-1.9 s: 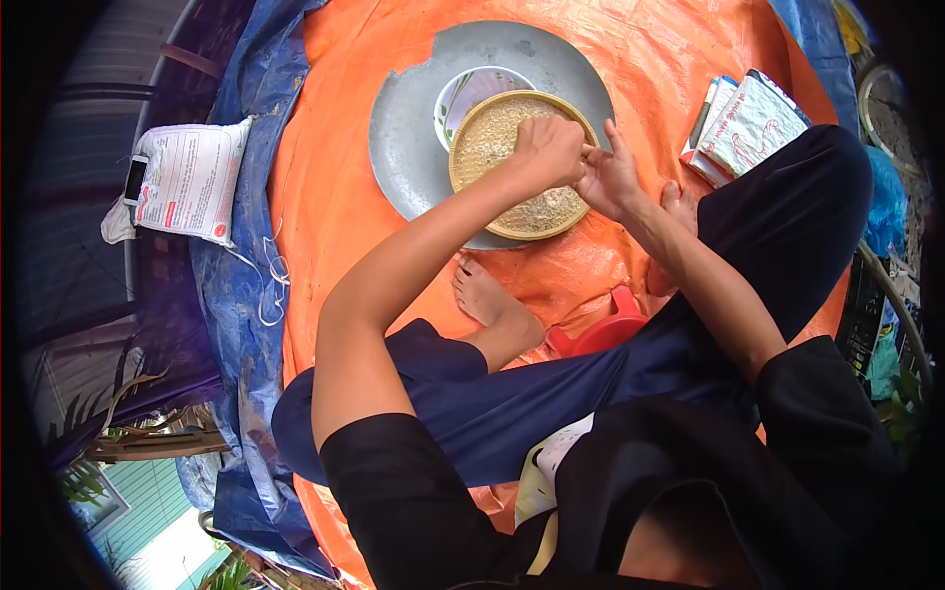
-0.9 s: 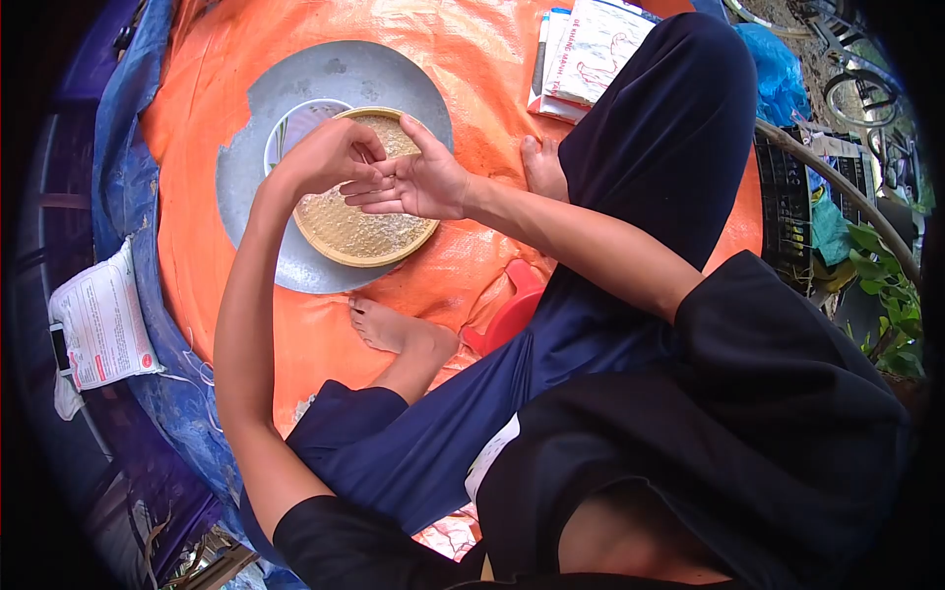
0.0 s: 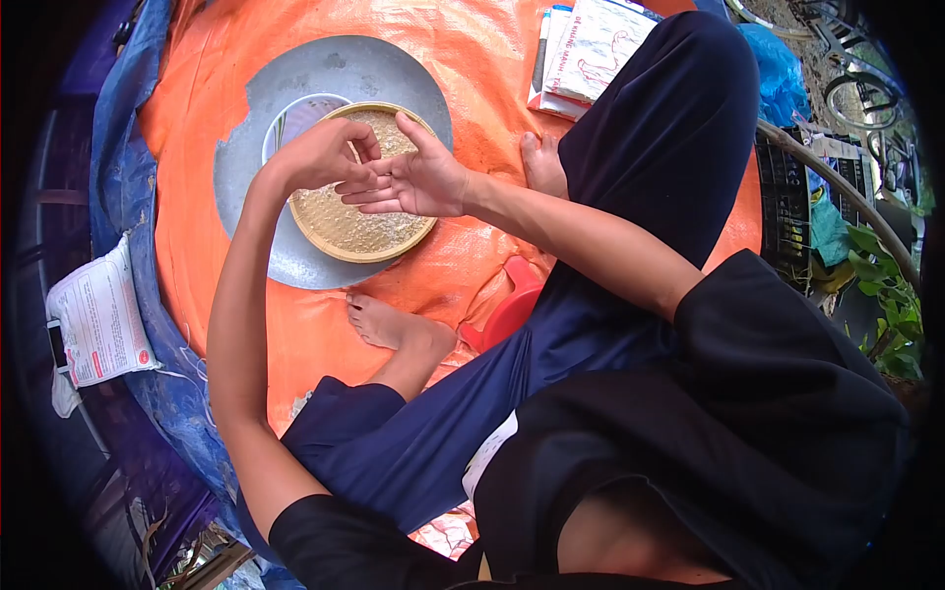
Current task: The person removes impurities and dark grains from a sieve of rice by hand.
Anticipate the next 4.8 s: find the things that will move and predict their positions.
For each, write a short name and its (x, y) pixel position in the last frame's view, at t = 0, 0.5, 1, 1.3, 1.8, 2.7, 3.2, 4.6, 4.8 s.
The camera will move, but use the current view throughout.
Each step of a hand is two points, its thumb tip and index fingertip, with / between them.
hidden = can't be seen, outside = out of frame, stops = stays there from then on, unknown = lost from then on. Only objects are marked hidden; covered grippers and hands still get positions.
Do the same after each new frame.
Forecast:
left hand: (365, 181)/(369, 161) (374, 170)/(369, 158) (373, 161)/(369, 160) (378, 164)/(374, 165) (388, 155)/(382, 157) (340, 128)/(328, 130) (325, 194)/(326, 187) (325, 186)/(324, 174) (327, 182)/(325, 172)
right hand: (404, 111)/(346, 179) (400, 106)/(344, 173) (396, 109)/(348, 164) (405, 105)/(354, 153) (417, 97)/(364, 135) (404, 125)/(377, 170) (385, 128)/(347, 186) (386, 123)/(352, 170) (396, 119)/(356, 169)

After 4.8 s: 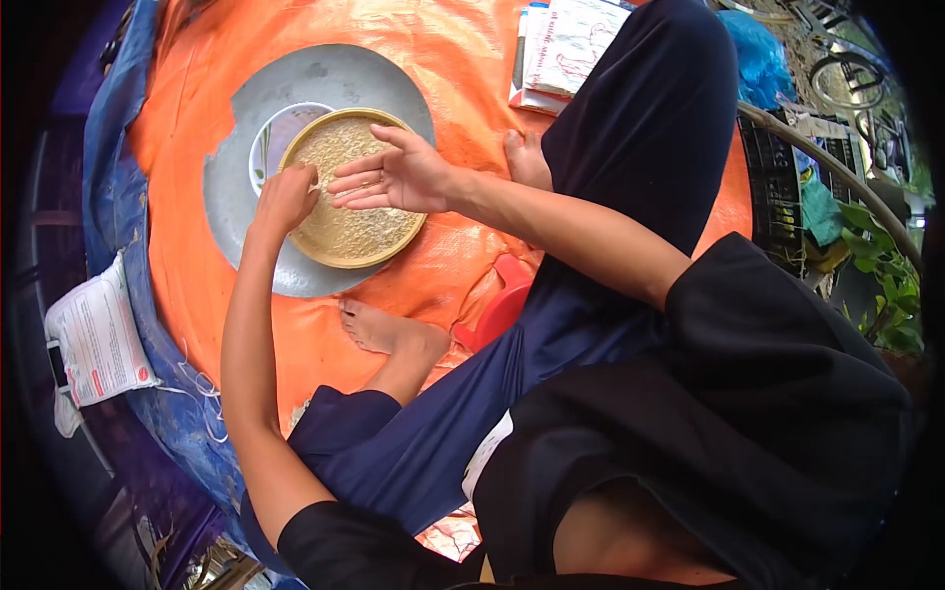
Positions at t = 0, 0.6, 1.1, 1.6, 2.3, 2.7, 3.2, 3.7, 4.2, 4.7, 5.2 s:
left hand: (313, 190)/(311, 181) (307, 189)/(307, 182) (306, 192)/(308, 185) (310, 194)/(310, 189) (305, 187)/(300, 184) (309, 186)/(311, 178) (324, 173)/(326, 162) (366, 165)/(369, 149) (361, 170)/(359, 155) (380, 169)/(379, 156) (377, 168)/(375, 155)
right hand: (375, 123)/(339, 175) (376, 120)/(338, 170) (382, 119)/(345, 164) (381, 119)/(346, 164) (377, 134)/(358, 171) (375, 136)/(356, 171) (384, 145)/(369, 172) (388, 139)/(371, 167) (388, 140)/(369, 171) (381, 144)/(364, 162) (382, 141)/(363, 157)

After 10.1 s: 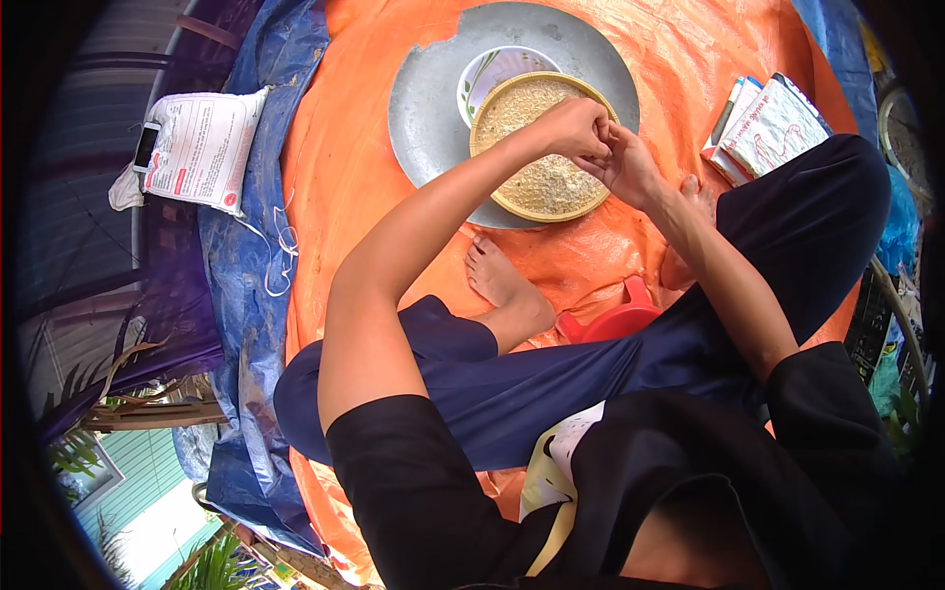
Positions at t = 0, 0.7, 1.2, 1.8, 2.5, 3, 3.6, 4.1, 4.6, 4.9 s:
left hand: (600, 151)/(595, 137) (598, 151)/(592, 138) (528, 134)/(528, 130) (531, 139)/(532, 136) (526, 137)/(520, 134) (554, 130)/(556, 117) (606, 142)/(605, 131) (540, 107)/(534, 105) (500, 108)/(494, 101) (509, 106)/(508, 103)
right hand: (607, 124)/(587, 128) (605, 123)/(580, 130) (614, 130)/(586, 139) (611, 130)/(585, 139) (609, 131)/(585, 141) (606, 131)/(582, 141) (613, 121)/(577, 131) (615, 133)/(590, 145) (567, 60)/(550, 72) (494, 45)/(507, 54)

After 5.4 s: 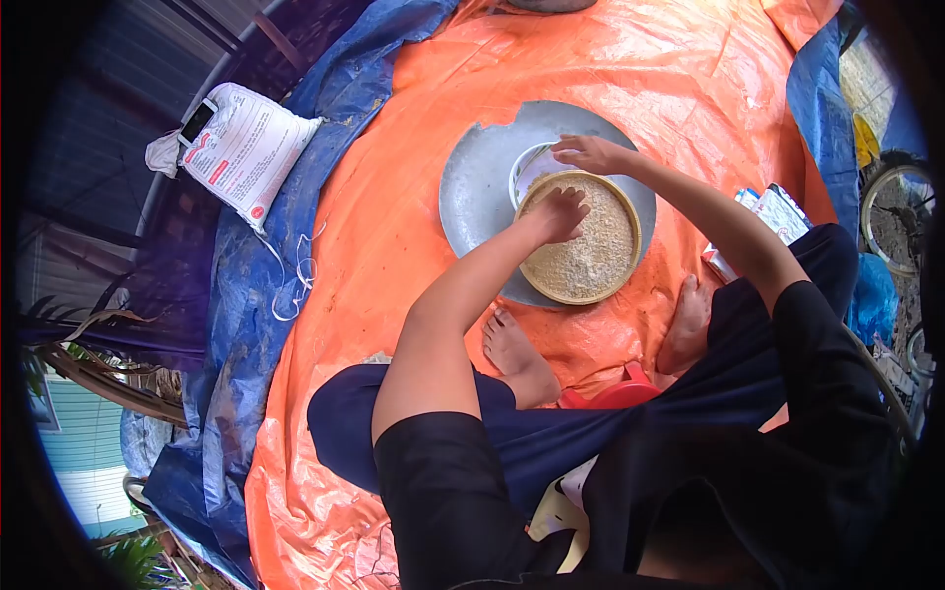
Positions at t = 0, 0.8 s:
left hand: (578, 232)/(579, 214) (595, 266)/(592, 267)
right hand: (557, 158)/(553, 149) (645, 237)/(624, 241)

